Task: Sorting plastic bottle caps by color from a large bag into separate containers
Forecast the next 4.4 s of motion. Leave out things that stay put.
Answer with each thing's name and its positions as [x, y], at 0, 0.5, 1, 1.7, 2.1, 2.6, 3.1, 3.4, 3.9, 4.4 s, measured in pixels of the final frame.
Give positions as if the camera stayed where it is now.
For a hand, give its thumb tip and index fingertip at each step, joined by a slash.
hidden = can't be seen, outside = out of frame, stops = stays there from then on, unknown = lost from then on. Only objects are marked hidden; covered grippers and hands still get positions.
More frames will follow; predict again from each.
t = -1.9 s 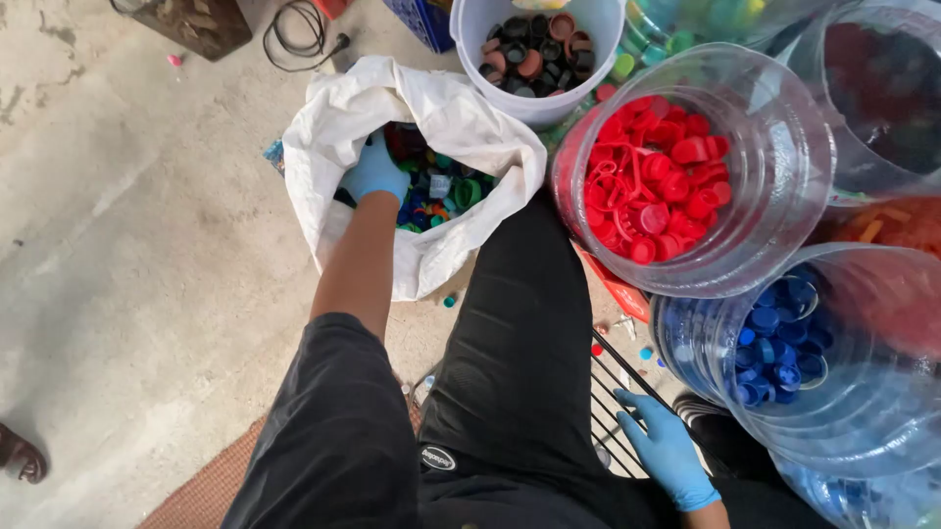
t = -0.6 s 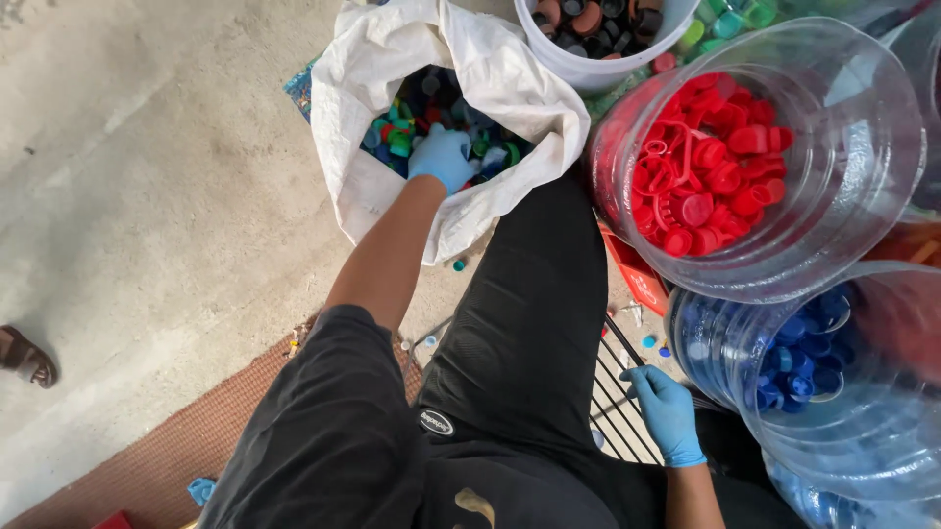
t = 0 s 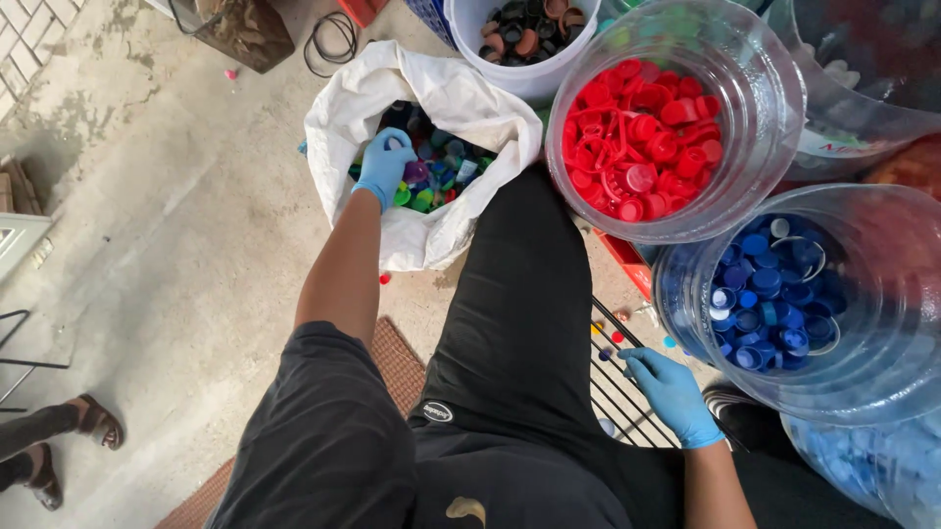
large purple cap: [416, 173] [411, 164] [465, 173] stops
left hand: [413, 158]/[407, 150] [415, 141]/[403, 137] [422, 129]/[417, 147] [423, 151]/[401, 138] [443, 177]/[430, 151] [423, 152]/[419, 140] [413, 140]/[408, 135] [406, 121]/[407, 137] [408, 126]/[405, 124] [414, 129]/[412, 118]
right hand: [630, 360]/[617, 356] [632, 356]/[621, 351] [632, 358]/[622, 354] [638, 353]/[625, 355] [646, 344]/[633, 345] [646, 345]/[634, 341] [644, 346]/[632, 340] [643, 350]/[632, 343] [646, 349]/[633, 341] [651, 354]/[641, 343]

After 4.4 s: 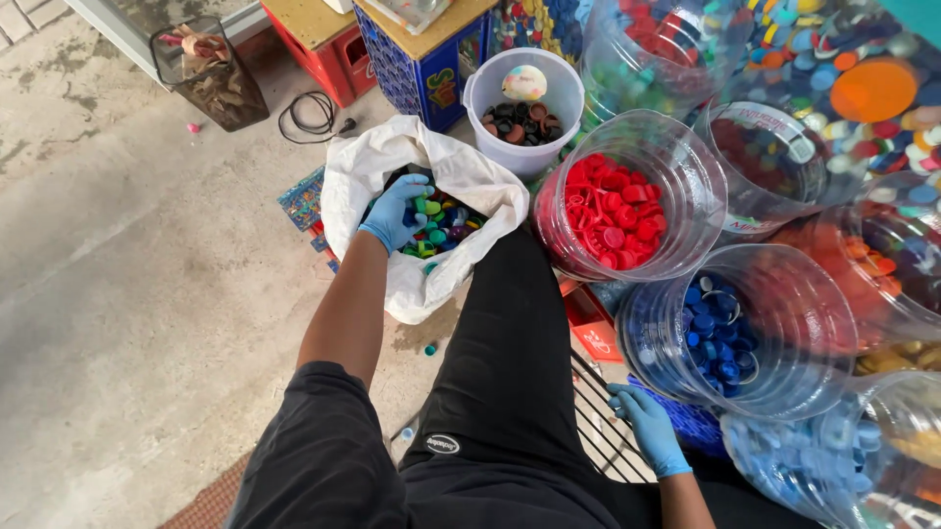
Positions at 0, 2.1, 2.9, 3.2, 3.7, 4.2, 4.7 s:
handful of mixed-color caps: [416, 212] [597, 355] [596, 387] [603, 377] [596, 381] [606, 370] [599, 362]
small red cap: hidden [613, 335] [610, 359] [659, 293] hidden hidden hidden
yellow cap: hidden [617, 345] [620, 358] [622, 363] [619, 365] hidden hidden
left hand: [425, 189]/[424, 180] [619, 343]/[638, 335] [619, 387]/[625, 372] [626, 375]/[646, 351] [620, 378]/[638, 344] [627, 371]/[649, 346] [619, 358]/[640, 333]
right hand: [621, 394]/[609, 386] [829, 87]/[850, 124] [621, 362]/[624, 354] [655, 303]/[661, 279] [636, 371]/[634, 366] [929, 360]/outside [753, 374]/[748, 350]

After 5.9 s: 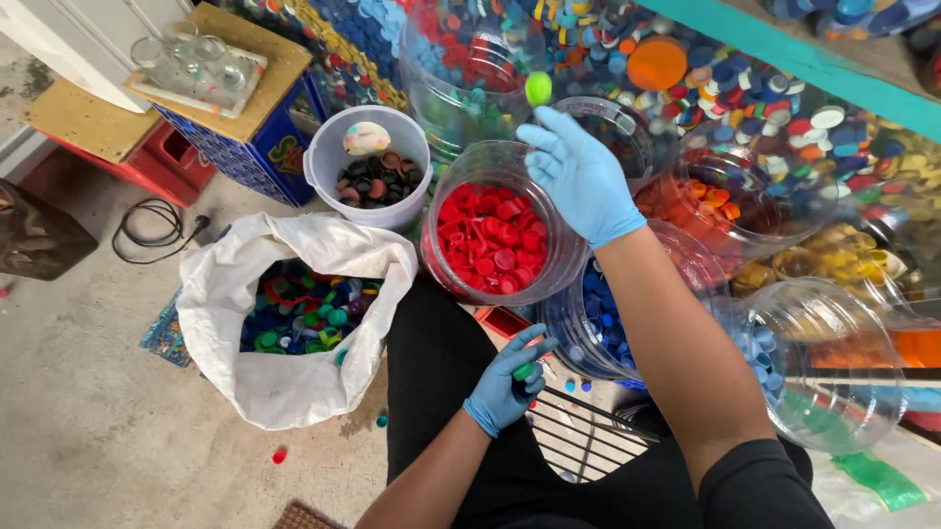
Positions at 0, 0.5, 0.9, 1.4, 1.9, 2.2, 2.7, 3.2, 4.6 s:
handful of mixed-color caps: [525, 376] [530, 372] [527, 373] [528, 372] [536, 388] [546, 409] [560, 403] [560, 405] hidden
green cap: [523, 372] [530, 366] [532, 361] [523, 155] hidden hidden hidden hidden hidden
left hand: [537, 350]/[542, 329] [537, 342]/[541, 325] [535, 337]/[540, 321] [524, 336]/[538, 335] [540, 349]/[550, 338] [541, 348]/[564, 365] [548, 399]/[571, 353] [555, 403]/[568, 357] [301, 306]/[311, 288]
right hand: [559, 127]/[538, 122] [540, 360]/[546, 345] [529, 371]/[540, 355] [544, 161]/[502, 152] [522, 328]/[510, 316] [542, 383]/[520, 341] [795, 345]/[828, 311] [574, 424]/[574, 390] [608, 440]/[591, 413]

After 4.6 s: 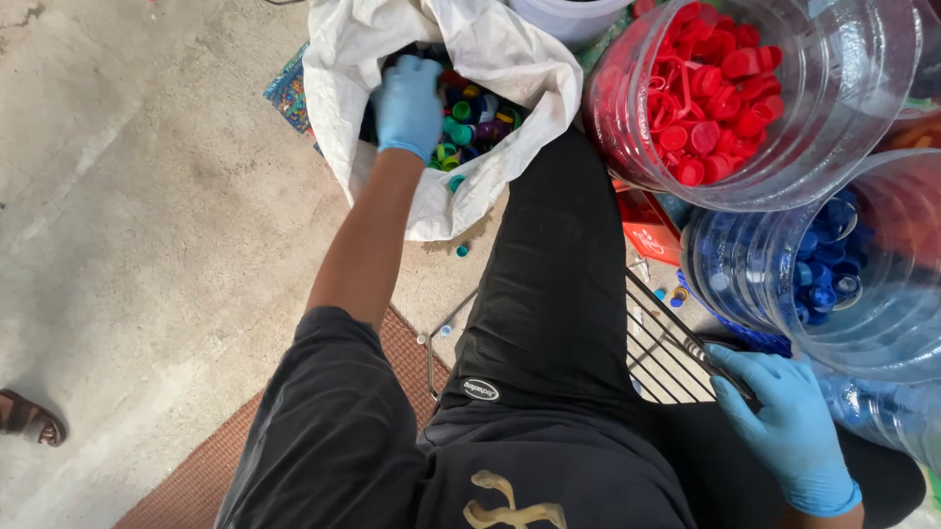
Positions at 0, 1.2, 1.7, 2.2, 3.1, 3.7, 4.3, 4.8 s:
large purple cap: [493, 132] [450, 111] [420, 110] [442, 105] [439, 132] [448, 135] [456, 136] [479, 165]
left hand: [426, 103]/[442, 84] [440, 78]/[430, 110] [419, 65]/[425, 88] [427, 81]/[439, 105] [441, 143]/[421, 90] [442, 148]/[439, 112] [442, 162]/[422, 152] [461, 182]/[442, 154]
right hand: [718, 384]/[713, 349] [706, 402]/[701, 367] [704, 401]/[701, 367] [695, 397]/[688, 367] [695, 399]/[686, 368] [688, 382]/[674, 357] [674, 365]/[662, 351] [672, 361]/[663, 351]

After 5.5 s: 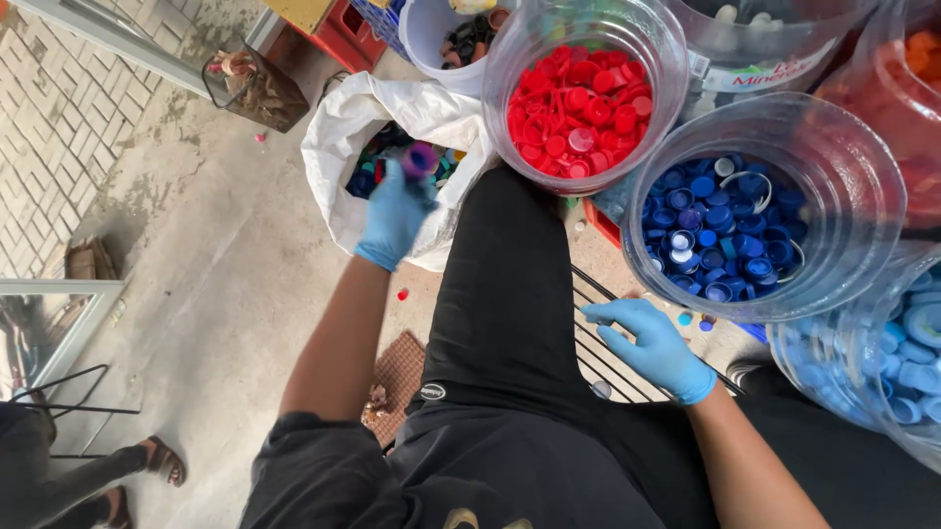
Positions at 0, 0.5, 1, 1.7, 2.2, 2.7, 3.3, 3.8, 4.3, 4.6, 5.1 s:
large purple cap: [419, 160] [592, 266] [630, 290] [597, 258] [593, 243] [635, 255] [710, 249] [687, 149] [632, 88] [670, 194] [820, 387]
left hand: [398, 161]/[418, 170] [573, 251]/[610, 239] [640, 302]/[657, 271] [600, 261]/[612, 236] [601, 251]/[606, 217] [632, 280]/[635, 230] [520, 213]/[527, 210] [429, 172]/[432, 163] [455, 189]/[437, 161] [457, 178]/[444, 165] [432, 184]/[432, 175]
right hand: [598, 328]/[583, 312] [587, 308]/[605, 267] [611, 302]/[618, 289] [645, 280]/[669, 272] [727, 281]/[785, 226] [626, 283]/[667, 226] [701, 266]/[743, 233] [731, 188]/[722, 146] [661, 116]/[669, 95] [671, 209]/[689, 196] [840, 399]/[859, 371]

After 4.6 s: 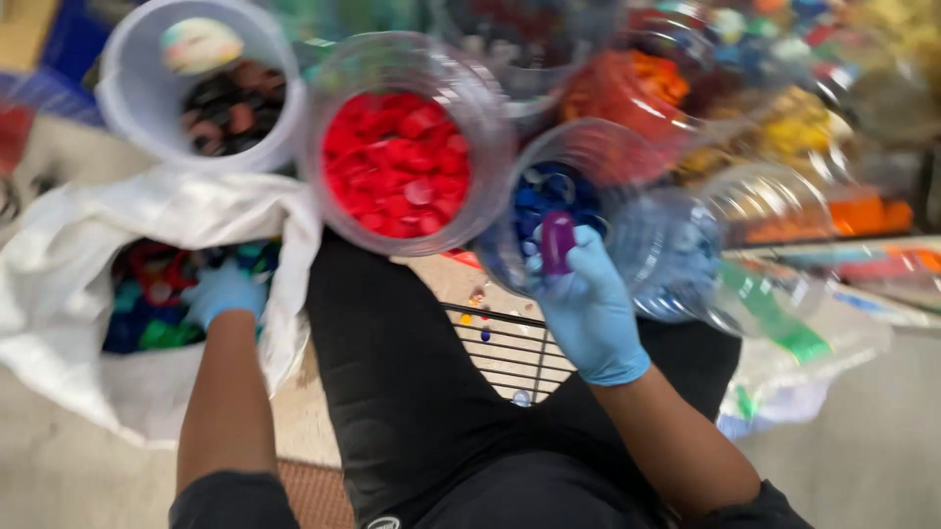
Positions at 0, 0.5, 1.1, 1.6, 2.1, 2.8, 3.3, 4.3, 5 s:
large purple cap: [557, 242] [700, 334] [777, 373] [801, 381] [802, 290] [803, 224] [798, 276] [748, 345] [736, 365]
handful of green and teal caps: hidden [214, 287] [132, 289] [142, 285] [137, 296] [172, 297] [177, 294] [158, 329] [153, 324]
left hand: [262, 277]/[233, 267] [230, 296]/[222, 286] [167, 291]/[147, 275] [168, 295]/[156, 270] [166, 299]/[152, 276] [188, 296]/[186, 274] [208, 285]/[192, 274] [125, 306]/[152, 306] [152, 301]/[145, 304]
right hand: [569, 257]/[570, 238] [717, 337]/[710, 310] [805, 379]/[794, 359] [817, 393]/[811, 375] [814, 322]/[816, 278] [807, 233]/[819, 213] [827, 273]/[783, 252] [781, 335]/[745, 307] [767, 341]/[732, 344]

